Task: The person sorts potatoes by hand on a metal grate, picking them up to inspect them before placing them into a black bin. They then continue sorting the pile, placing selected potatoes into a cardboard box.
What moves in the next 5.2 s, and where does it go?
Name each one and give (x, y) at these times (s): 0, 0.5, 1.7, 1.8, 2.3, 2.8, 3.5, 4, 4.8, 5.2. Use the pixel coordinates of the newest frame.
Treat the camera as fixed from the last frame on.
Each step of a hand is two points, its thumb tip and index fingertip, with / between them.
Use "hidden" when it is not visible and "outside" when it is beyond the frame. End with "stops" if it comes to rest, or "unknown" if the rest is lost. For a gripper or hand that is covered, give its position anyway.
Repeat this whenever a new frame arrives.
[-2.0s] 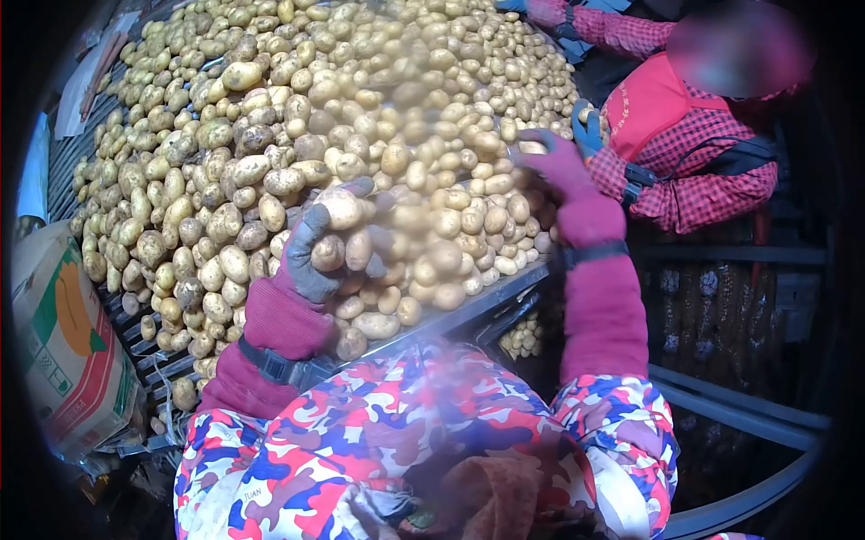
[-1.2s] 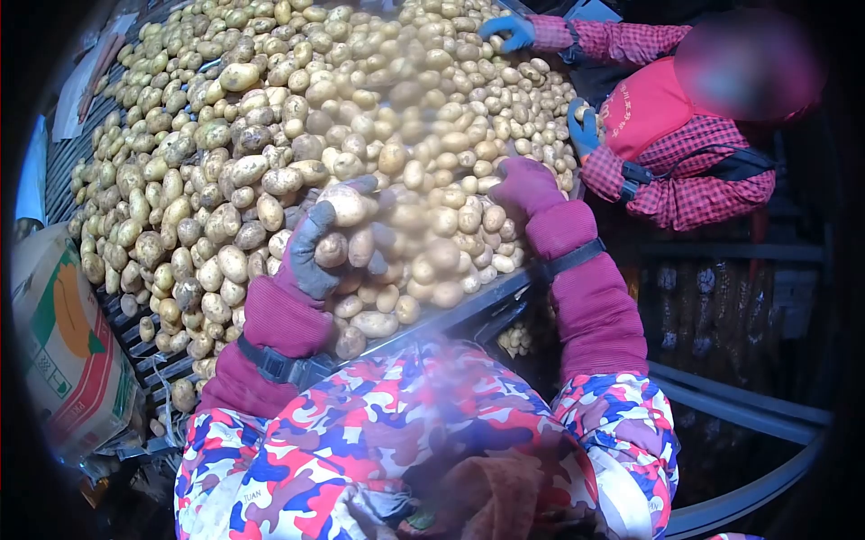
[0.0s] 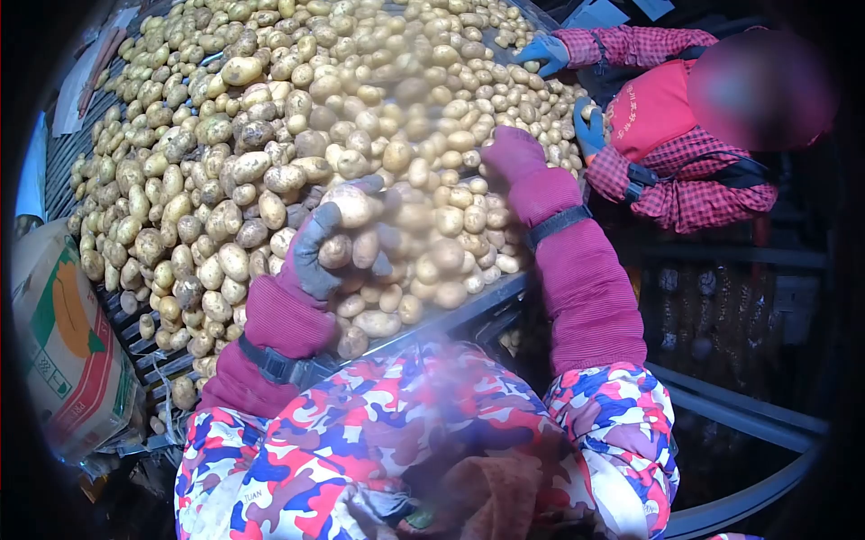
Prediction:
left hand: (342, 198)/(379, 188) (348, 205)/(376, 188) (338, 194)/(377, 182) (338, 194)/(378, 180) (339, 205)/(370, 181) (353, 212)/(370, 185) (343, 203)/(375, 187) stops
right hand: (489, 153)/(495, 141) (485, 153)/(486, 145) (557, 268)/(552, 243) (524, 268)/(516, 241) (524, 144)/(519, 115) (545, 175)/(549, 158) (538, 209)/(543, 190) (510, 228)/(513, 200) (494, 194)/(498, 184) (509, 208)/(501, 194)

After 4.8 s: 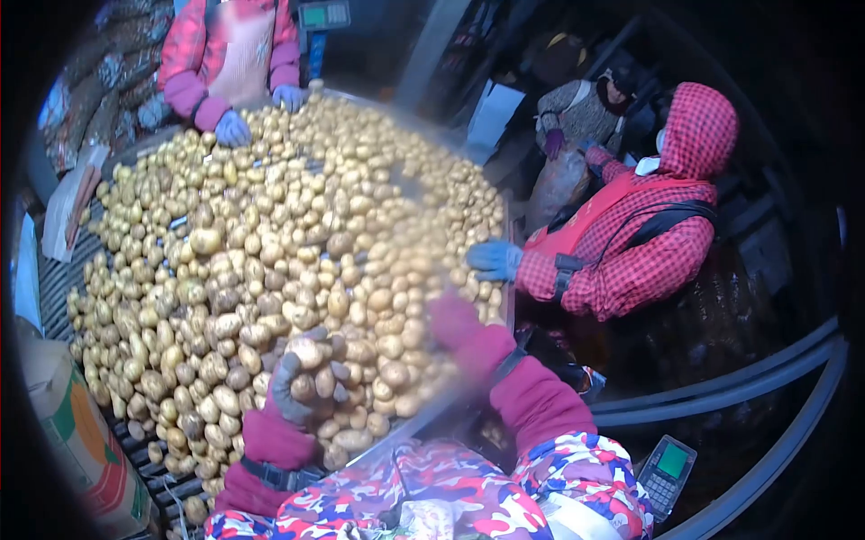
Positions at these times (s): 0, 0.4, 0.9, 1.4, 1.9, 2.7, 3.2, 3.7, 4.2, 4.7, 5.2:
handful of mixed potatoes: (312, 370) (311, 370) (323, 376) (325, 379) (328, 377) (445, 437) (500, 457) (514, 520) hidden hidden hidden
left hand: (298, 352)/(323, 332) (299, 355)/(322, 336) (318, 362)/(338, 346) (323, 361)/(335, 355) (326, 363)/(345, 356) (460, 456)/(483, 415) (457, 424)/(467, 392) (426, 423)/(441, 402) (430, 428)/(443, 403) (436, 424)/(441, 409) (435, 420)/(441, 405)
right hand: (429, 314)/(431, 304) (439, 324)/(432, 313) (439, 343)/(435, 339) (444, 341)/(443, 339) (445, 332)/(442, 330) (479, 430)/(460, 410) (540, 460)/(514, 443) (538, 521)/(527, 521) (534, 474)/(544, 468) (435, 361)/(436, 358) (436, 361)/(434, 350)

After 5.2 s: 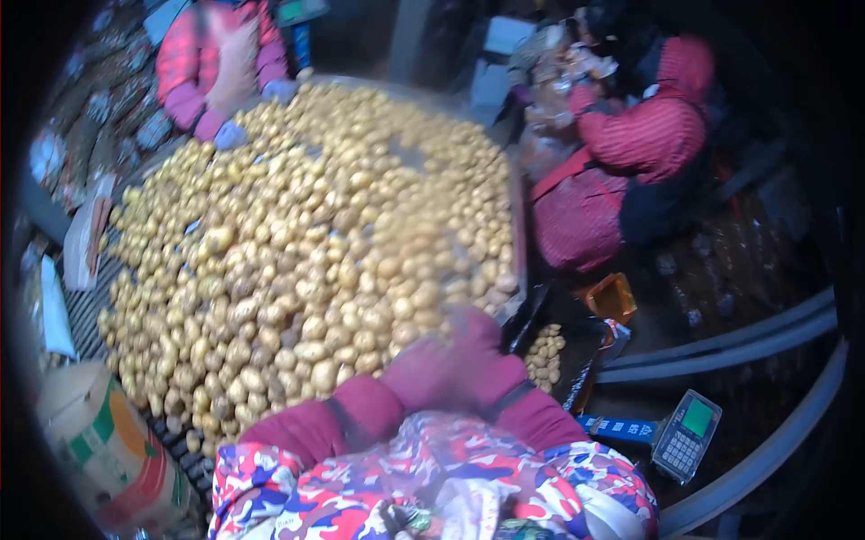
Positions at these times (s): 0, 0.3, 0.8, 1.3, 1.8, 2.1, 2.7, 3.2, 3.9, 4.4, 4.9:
handful of yellow and brownish potatoes: hidden hidden hidden hidden hidden (326, 301) (322, 345) (321, 358) stops
left hand: (452, 377)/(456, 360) (434, 347)/(432, 338) (351, 332)/(353, 319) (325, 317)/(342, 305) (314, 314)/(337, 301) (316, 310)/(328, 289) (316, 318)/(326, 295) (317, 323)/(329, 305) stops
right hand: (451, 320)/(449, 309) (450, 330)/(449, 312) (422, 275)/(414, 258) (350, 223)/(344, 202) (384, 258)/(369, 241) (341, 281)/(323, 257) (343, 242)/(336, 223) (405, 264)/(398, 243) (395, 225)/(388, 203) (415, 289)/(405, 258) (374, 309)/(355, 284)

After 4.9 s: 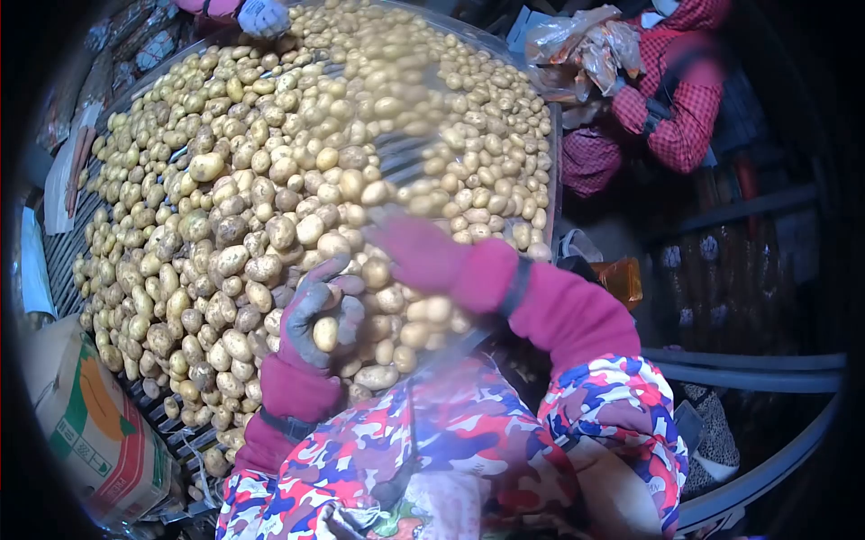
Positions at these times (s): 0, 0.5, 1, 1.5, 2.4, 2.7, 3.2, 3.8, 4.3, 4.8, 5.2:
handful of yellow and brownish potatoes: (327, 331) (322, 316) (323, 312) (326, 309) (314, 309) (313, 305) (317, 312) (315, 311) (316, 312) (314, 318) (320, 323)
left hand: (323, 288)/(343, 262) (304, 275)/(335, 256) (292, 269)/(335, 250) (292, 273)/(336, 257) (279, 274)/(327, 260) (273, 276)/(325, 254) (347, 314)/(332, 260) (347, 312)/(333, 262) (344, 313)/(334, 260) (346, 315)/(330, 250) (331, 296)/(321, 257)
right hand: (388, 265)/(368, 234) (453, 148)/(444, 139) (427, 153)/(424, 134) (336, 285)/(334, 252) (412, 164)/(408, 138) (385, 250)/(365, 217) (365, 150)/(362, 133) (357, 171)/(353, 148) (347, 212)/(359, 185) (348, 197)/(347, 194) (319, 291)/(300, 246)

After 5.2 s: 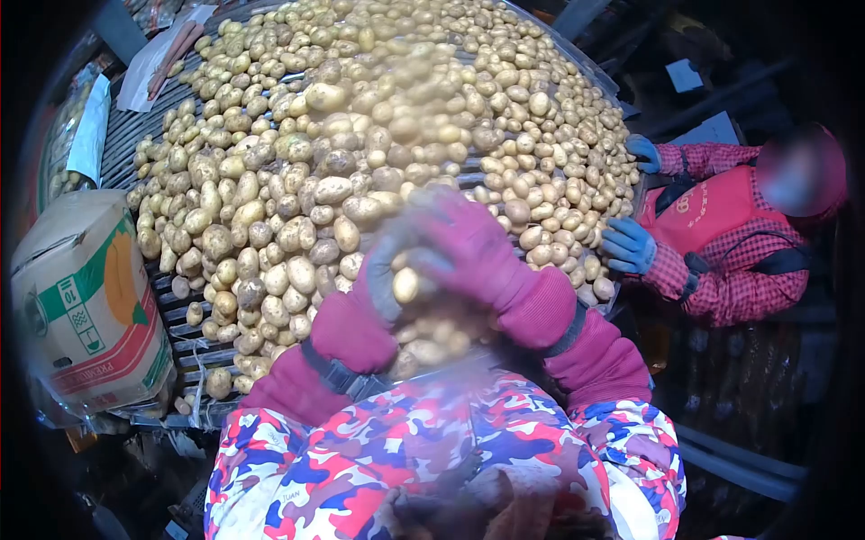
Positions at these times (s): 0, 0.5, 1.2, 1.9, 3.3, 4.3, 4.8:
handful of yellow and brownish potatoes: (406, 279) (404, 275) (409, 270) (416, 261) (427, 265) stops
left hand: (428, 257)/(428, 218) (404, 236)/(433, 220) (423, 277)/(432, 220) (397, 233)/(429, 208) (436, 266)/(438, 215) (448, 287)/(443, 224) (443, 286)/(439, 217)
right hand: (420, 248)/(418, 200) (416, 283)/(397, 205) (421, 180)/(413, 161) (475, 259)/(470, 240) (523, 297)/(519, 258) (516, 235)/(520, 225) (598, 357)/(602, 334)

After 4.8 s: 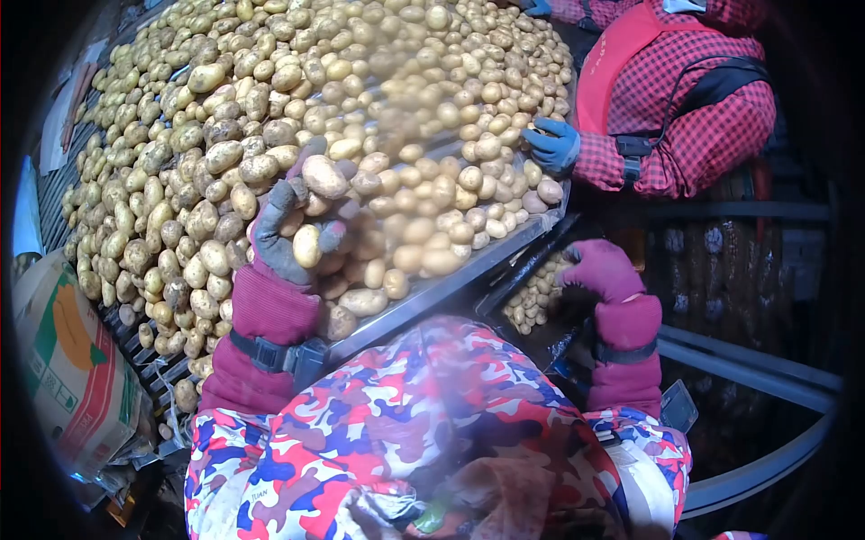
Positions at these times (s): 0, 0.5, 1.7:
handful of yellow and brownish potatoes: (318, 207) (300, 202) (301, 199)
right hand: (558, 266)/(558, 239) (437, 198)/(430, 170) (426, 212)/(418, 183)

